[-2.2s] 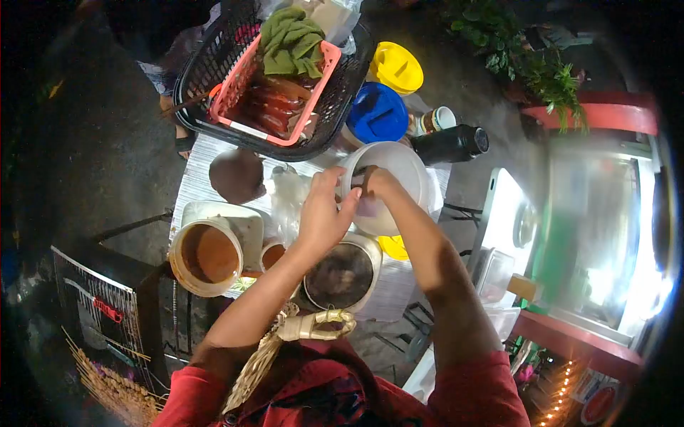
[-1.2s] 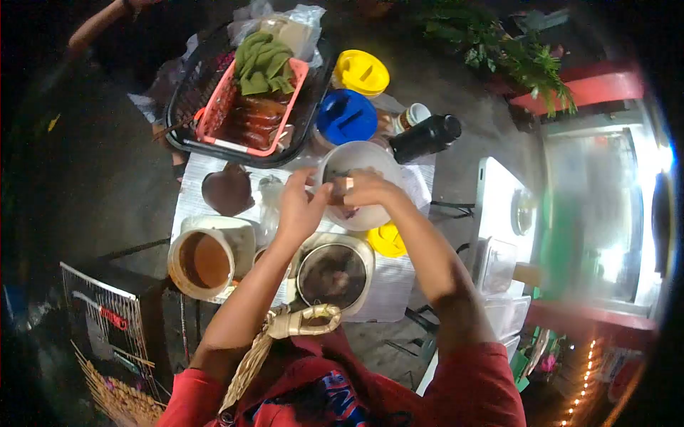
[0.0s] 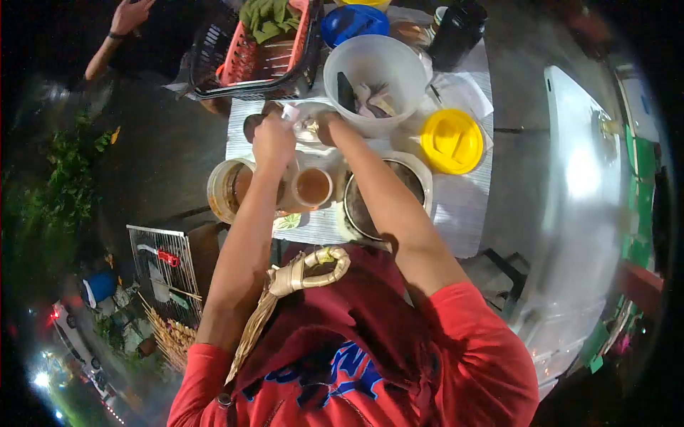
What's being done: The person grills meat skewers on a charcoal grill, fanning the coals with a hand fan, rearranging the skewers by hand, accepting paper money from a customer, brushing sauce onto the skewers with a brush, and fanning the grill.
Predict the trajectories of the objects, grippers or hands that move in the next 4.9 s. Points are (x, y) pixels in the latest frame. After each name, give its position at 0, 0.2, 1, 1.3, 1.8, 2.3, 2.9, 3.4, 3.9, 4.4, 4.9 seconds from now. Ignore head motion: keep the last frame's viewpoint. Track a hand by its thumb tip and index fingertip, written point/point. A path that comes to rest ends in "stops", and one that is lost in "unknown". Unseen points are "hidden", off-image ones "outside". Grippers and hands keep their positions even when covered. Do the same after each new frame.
pink banknote: (289, 113) (284, 119) (235, 125) (248, 118) (261, 110) (257, 143) (250, 129) (157, 116) (152, 93) hidden hidden
yellow container lid: (452, 141) (452, 141) (452, 141) (452, 141) (452, 141) (452, 141) (452, 141) (449, 142) (452, 140) (372, 74) (336, 95)
woven hand fan: (256, 320) (256, 320) (256, 320) (256, 320) (256, 320) (256, 320) (256, 320) (256, 320) (256, 320) (256, 320) (316, 379)
left hand: (288, 129)/(278, 119) (282, 133)/(273, 128) (243, 130)/(235, 126) (256, 129)/(249, 125) (269, 124)/(258, 119) (237, 130)/(246, 131) (258, 137)/(252, 124) (150, 124)/(146, 126) (143, 108)/(137, 117) (142, 152)/(145, 149) (154, 307)/(148, 302)
right hand: (310, 131)/(309, 127) (324, 135)/(324, 132) (307, 125)/(310, 123) (312, 130)/(316, 128) (312, 124)/(315, 117) (326, 146)/(324, 141) (281, 135)/(287, 130) (468, 125)/(467, 126) (452, 146)/(466, 146) (381, 79)/(388, 62) (284, 370)/(278, 373)

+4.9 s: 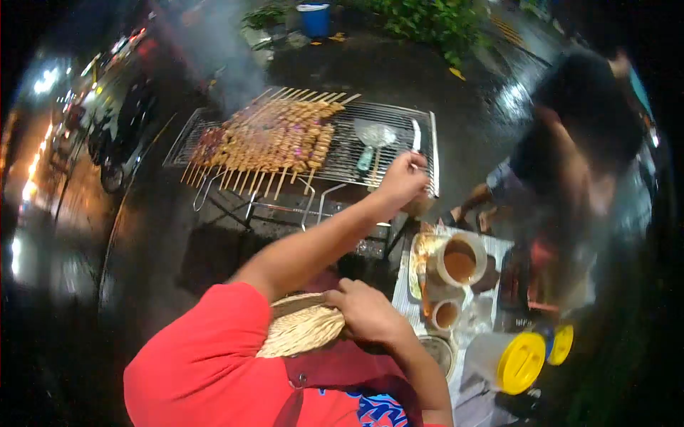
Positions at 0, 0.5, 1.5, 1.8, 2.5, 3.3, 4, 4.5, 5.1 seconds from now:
woven hand fan: (301, 326) (466, 120) (412, 181) (366, 83) (371, 106) (394, 113) (385, 115) (357, 296) (351, 112)
left hand: (428, 179)/(425, 164) (243, 171)/(242, 168) (234, 175)/(229, 175) (238, 178)/(235, 180) (183, 193)/(180, 193) (191, 194)/(195, 194) (193, 195)/(195, 197) (196, 173)/(190, 169) (195, 185)/(190, 181)
right hand: (344, 313)/(334, 301) (451, 160)/(461, 146) (420, 124)/(431, 120) (351, 104)/(359, 100) (369, 123)/(393, 115) (373, 128)/(395, 119) (370, 164)/(393, 165) (387, 192)/(415, 175) (327, 174)/(351, 154)

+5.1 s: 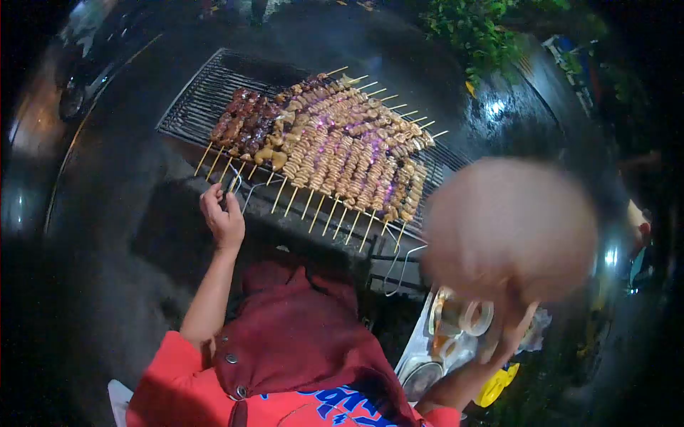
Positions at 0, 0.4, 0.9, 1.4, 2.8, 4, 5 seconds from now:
woven hand fan: (510, 230) (494, 232) (527, 232) (521, 213) (536, 237) (524, 327) (524, 327)
orange basting brush: (437, 326) (437, 326) (437, 326) (437, 326) (437, 326) (452, 326) (484, 327)
left hand: (228, 196)/(218, 186) (227, 195)/(217, 186) (227, 195)/(216, 187) (226, 194)/(214, 184) (220, 191)/(202, 186) (219, 184)/(199, 186) (222, 197)/(205, 194)
right hand: (491, 305)/(508, 289) (512, 261)/(511, 252) (518, 249)/(512, 249) (523, 256)/(515, 258) (525, 277)/(516, 284) (480, 340)/(475, 340) (487, 339)/(482, 336)

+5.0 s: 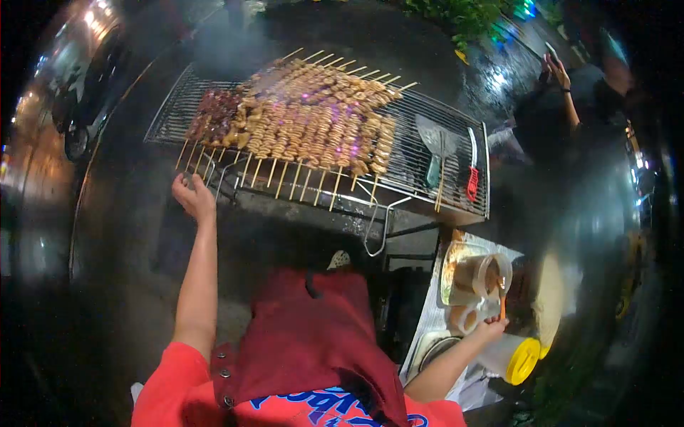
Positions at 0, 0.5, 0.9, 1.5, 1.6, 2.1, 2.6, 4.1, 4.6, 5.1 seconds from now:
orange basting brush: (502, 299) (367, 145) (372, 107) (388, 76) (373, 86) (344, 73) (319, 58) (455, 277) hidden hidden
metal scraper with green handle: (436, 149) (436, 149) (436, 149) (436, 149) (436, 149) (436, 149) (436, 149) (436, 149) (436, 140) (439, 122)
wire grill grate: (321, 133) (321, 133) (321, 133) (321, 133) (321, 133) (321, 133) (321, 133) (321, 133) (320, 127) (319, 119)
left hand: (194, 174)/(182, 175) (238, 248)/(238, 254) (278, 278)/(273, 277) (249, 237)/(249, 239) (247, 233)/(247, 235) (230, 226)/(232, 230) (237, 232)/(241, 234) (203, 222)/(201, 213) (220, 192)/(208, 187) (220, 194)/(212, 192)
right hand: (506, 313)/(500, 310) (388, 129)/(388, 133) (389, 92)/(390, 95) (391, 76)/(393, 73) (379, 84)/(377, 78) (337, 69)/(338, 62) (316, 56)/(318, 54) (458, 287)/(457, 289) (423, 161)/(435, 155) (441, 141)/(445, 153)

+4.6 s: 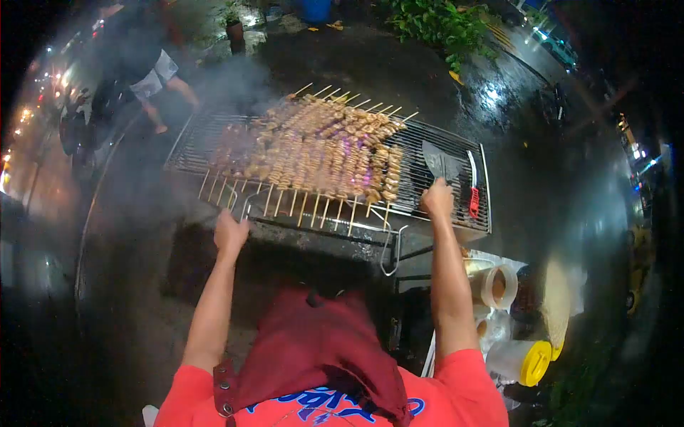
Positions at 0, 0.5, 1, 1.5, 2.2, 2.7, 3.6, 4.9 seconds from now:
metal scraper with green handle: (440, 171) (442, 154) (452, 190) (412, 250) (401, 99) (391, 82) (363, 83) (371, 78)
wire grill grate: (331, 160) (331, 153) (327, 161) (326, 166) (307, 194) (312, 197) (307, 190) (306, 196)
left hand: (242, 220)/(230, 215) (242, 222)/(234, 219) (239, 222)/(234, 219) (229, 225)/(228, 220) stops
right hand: (429, 191)/(440, 184) (445, 172)/(449, 183) (447, 197)/(459, 198) (399, 258)/(401, 256) (404, 94)/(410, 93) (403, 89)/(411, 91) (381, 88)/(385, 87) (387, 82)/(392, 82)

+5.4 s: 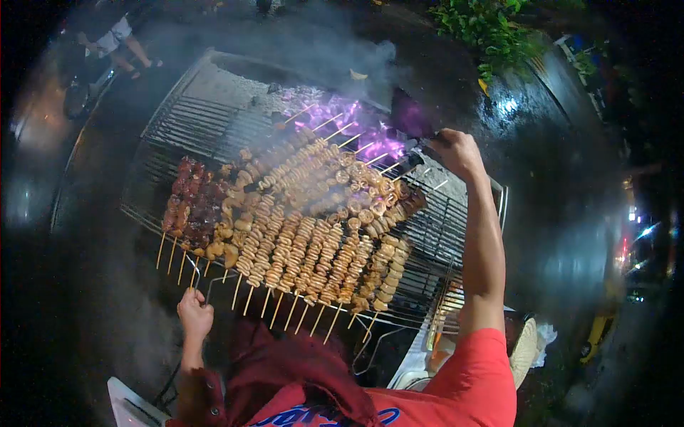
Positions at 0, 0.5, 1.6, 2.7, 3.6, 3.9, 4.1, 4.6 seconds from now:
metal scraper with green handle: (413, 120) (428, 126) (413, 163) (421, 132) (394, 108) (394, 117) (381, 109) (383, 112)
right hand: (433, 144)/(441, 143) (438, 154)/(447, 156) (432, 164)/(433, 151) (436, 134)/(440, 142) (413, 126)/(416, 124) (419, 138)/(421, 136) (407, 136)/(412, 135) (406, 129)/(415, 126)

